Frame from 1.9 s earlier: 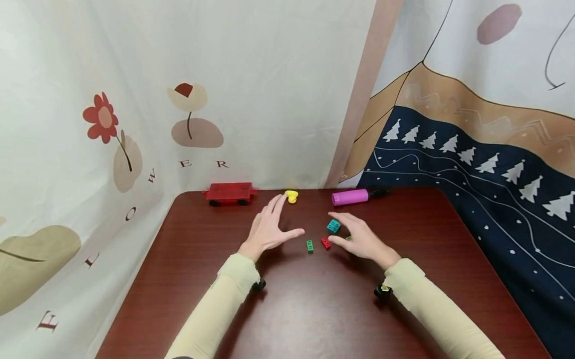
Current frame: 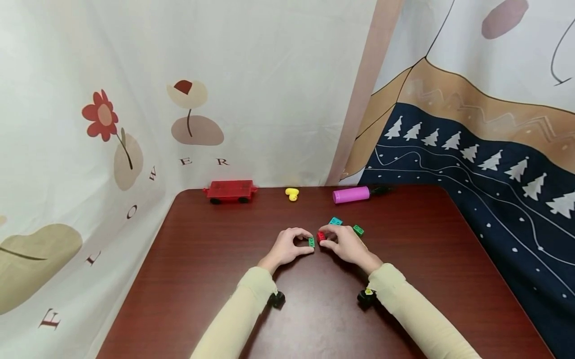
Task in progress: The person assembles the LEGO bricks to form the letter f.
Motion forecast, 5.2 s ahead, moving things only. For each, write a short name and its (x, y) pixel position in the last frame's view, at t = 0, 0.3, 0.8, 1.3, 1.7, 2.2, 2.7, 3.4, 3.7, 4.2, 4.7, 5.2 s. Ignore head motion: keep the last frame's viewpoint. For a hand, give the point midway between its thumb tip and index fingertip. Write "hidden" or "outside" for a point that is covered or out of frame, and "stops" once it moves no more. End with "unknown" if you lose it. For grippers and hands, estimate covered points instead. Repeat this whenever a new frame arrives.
lime green LEGO plate: (357, 243) (357, 243) (357, 243) (357, 243) (357, 243) (357, 243) (357, 243) (357, 242) (354, 240) (338, 231) (320, 233) (316, 236)
right hand: (311, 238) (304, 239) (302, 240) (301, 240) (301, 241) (315, 235) (346, 244) (346, 245) (346, 239) (328, 230) (309, 233) (305, 238)

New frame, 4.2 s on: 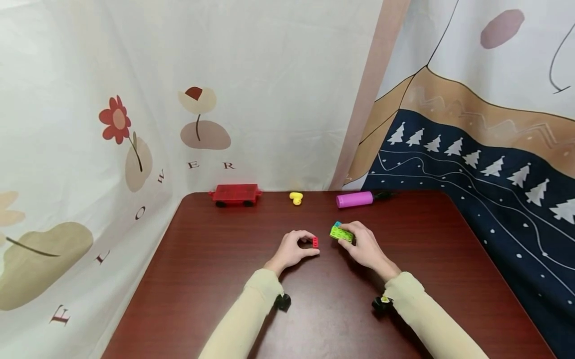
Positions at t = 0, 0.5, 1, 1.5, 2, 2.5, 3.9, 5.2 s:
lime green LEGO plate: (341, 234) (323, 236) (320, 239) stops
right hand: (331, 234) (313, 236) (309, 241) (305, 241) (306, 240) (306, 240) (347, 224) (343, 231)

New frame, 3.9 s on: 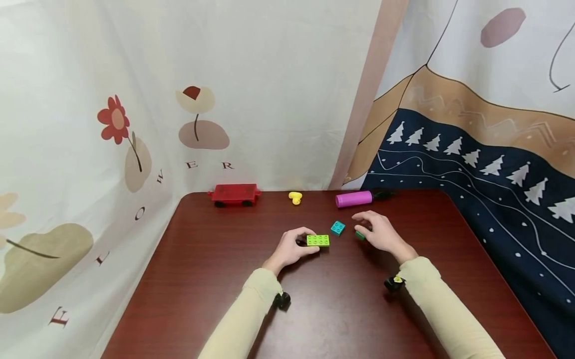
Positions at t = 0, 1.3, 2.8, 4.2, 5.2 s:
small green LEGO brick: (359, 235) (354, 230) (316, 236) stops
right hand: (347, 223) (342, 231) (306, 237) stops

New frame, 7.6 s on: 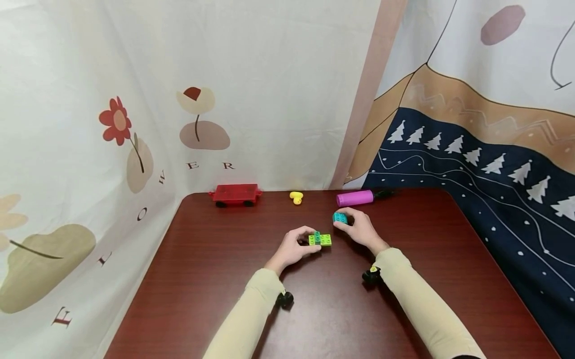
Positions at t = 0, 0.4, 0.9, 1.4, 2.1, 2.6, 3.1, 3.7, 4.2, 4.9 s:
teal square LEGO brick: (341, 218) (338, 218) (323, 229) (322, 232) (323, 232) (323, 233) (322, 233) (323, 233) (326, 229) (327, 221)
right hand: (328, 219) (324, 218) (309, 230) (308, 234) (308, 233) (306, 234) (306, 234) (307, 234) (310, 228) (315, 220)

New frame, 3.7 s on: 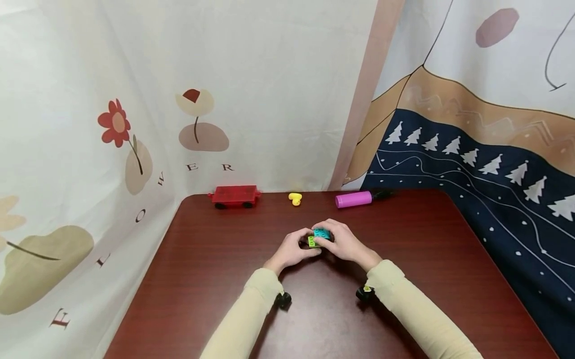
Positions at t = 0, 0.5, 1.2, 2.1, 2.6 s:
teal square LEGO brick: (322, 234) (324, 230) (326, 222) (321, 225) (321, 227)
right hand: (306, 235) (309, 229) (314, 222) (311, 225) (315, 227)

